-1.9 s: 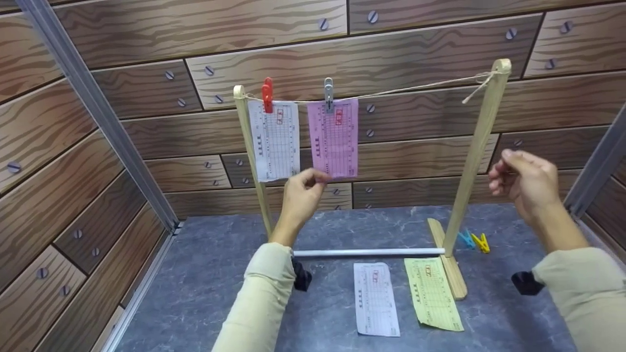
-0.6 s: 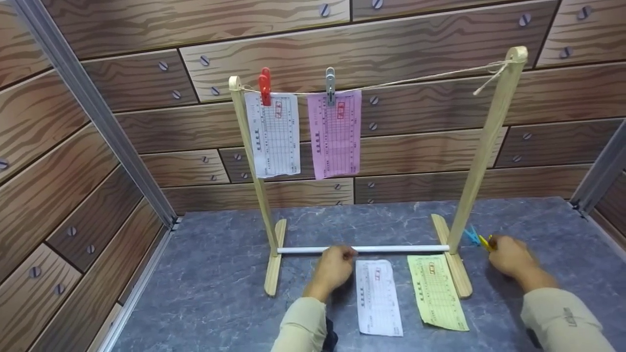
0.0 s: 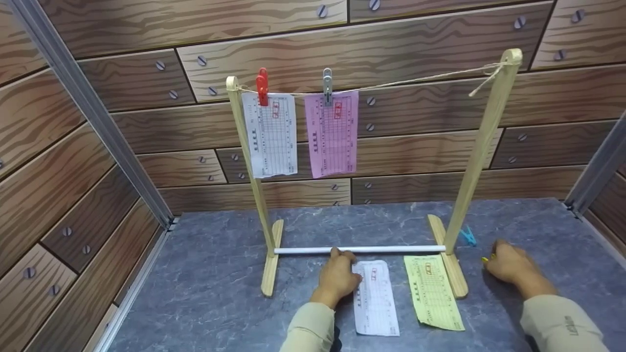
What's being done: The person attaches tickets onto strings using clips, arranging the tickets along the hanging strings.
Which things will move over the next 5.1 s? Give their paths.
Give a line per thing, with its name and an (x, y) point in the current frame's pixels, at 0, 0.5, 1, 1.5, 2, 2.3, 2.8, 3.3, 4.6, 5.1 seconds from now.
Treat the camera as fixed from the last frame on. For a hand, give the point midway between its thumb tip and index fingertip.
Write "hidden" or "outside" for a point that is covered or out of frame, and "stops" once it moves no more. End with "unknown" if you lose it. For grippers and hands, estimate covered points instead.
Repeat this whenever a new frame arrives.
white paper ticket: (375, 297) (377, 301) (377, 300) (381, 289) (375, 282) (376, 277) (373, 277) (371, 275) (369, 255) (380, 235)
yellow clothespin: (482, 245) (483, 244) (484, 242) (483, 238) (476, 233) (473, 224) (468, 220) (470, 214) (481, 201) (477, 187)
left hand: (364, 271) (364, 266) (368, 260) (373, 253) (375, 245) (374, 241) (372, 238) (370, 236) (373, 217) (378, 197)

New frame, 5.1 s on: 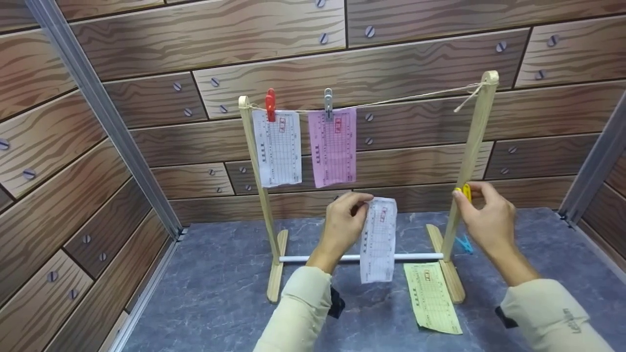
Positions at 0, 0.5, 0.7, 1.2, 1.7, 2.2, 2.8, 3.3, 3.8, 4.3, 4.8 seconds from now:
white paper ticket: (379, 240) (383, 224) (384, 219) (386, 205) (388, 190) (392, 176) (394, 152) (402, 144) (401, 146) (400, 147) (397, 150)
yellow clothespin: (467, 194) (456, 179) (454, 176) (446, 167) (437, 150) (439, 130) (443, 104) (435, 93) (432, 82) (413, 90) (391, 98)
left hand: (377, 205) (382, 188) (382, 184) (384, 170) (385, 154) (384, 139) (384, 121) (387, 114) (380, 113) (382, 118) (382, 119)
right hand: (464, 194) (457, 182) (455, 179) (447, 171) (439, 155) (439, 134) (441, 108) (436, 97) (433, 88) (418, 89) (397, 95)

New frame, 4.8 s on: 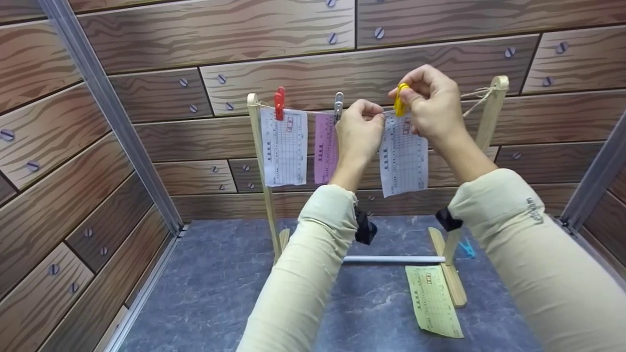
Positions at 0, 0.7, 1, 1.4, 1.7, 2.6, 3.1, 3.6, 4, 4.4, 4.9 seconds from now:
green paper ticket: (433, 301) (433, 301) (433, 301) (433, 301) (433, 301) (433, 301) (433, 301) (435, 300) (432, 312) (425, 315) (422, 315)
blue clothespin: (468, 248) (468, 248) (468, 248) (468, 248) (468, 248) (468, 248) (468, 248) (469, 252) (473, 263) (472, 268) (487, 276)
left hand: (390, 121) (389, 124) (389, 120) (388, 122) (393, 137) (394, 201) (407, 248) (423, 293) (417, 281) (415, 287) (403, 280)
right hand: (407, 97) (403, 107) (427, 98) (499, 108) (524, 130) (494, 208) (477, 250) (475, 263) (480, 266) (480, 267) (492, 265)

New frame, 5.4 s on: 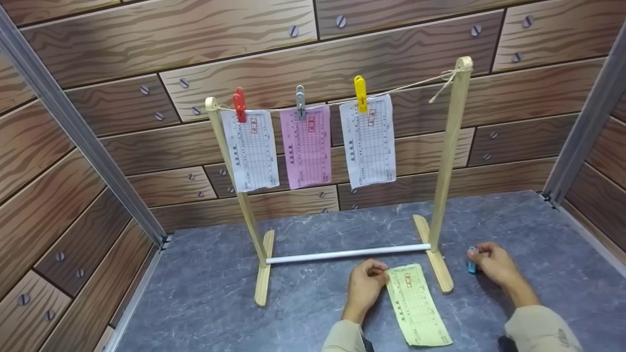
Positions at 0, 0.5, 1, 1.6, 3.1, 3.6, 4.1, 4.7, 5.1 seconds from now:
green paper ticket: (416, 305) (408, 300) (402, 305) (403, 298) (407, 214) (399, 181) (404, 135) (437, 129) (438, 131)
blue clothespin: (471, 262) (473, 262) (472, 262) (462, 246) (467, 189) (475, 180) (481, 170) (490, 156) (498, 118)
left hand: (394, 276) (386, 268) (389, 271) (394, 264) (395, 183) (389, 150) (394, 107) (410, 92) (412, 101)
right hand: (477, 251) (478, 251) (479, 250) (471, 236) (473, 184) (479, 177) unknown

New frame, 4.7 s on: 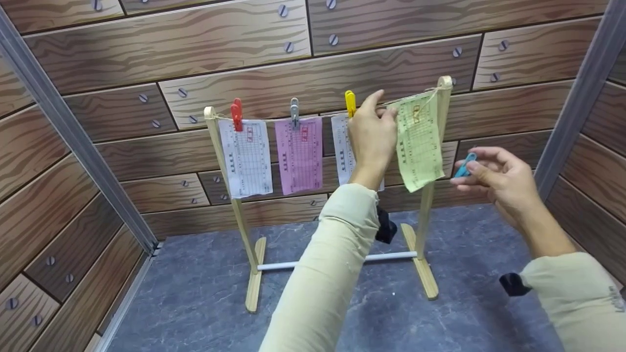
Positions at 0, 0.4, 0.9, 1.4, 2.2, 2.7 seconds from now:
blue clothespin: (466, 166) (469, 132) (447, 82) (415, 82) (403, 93) (404, 94)
right hand: (472, 164) (476, 131) (457, 77) (424, 72) (410, 85) (407, 90)

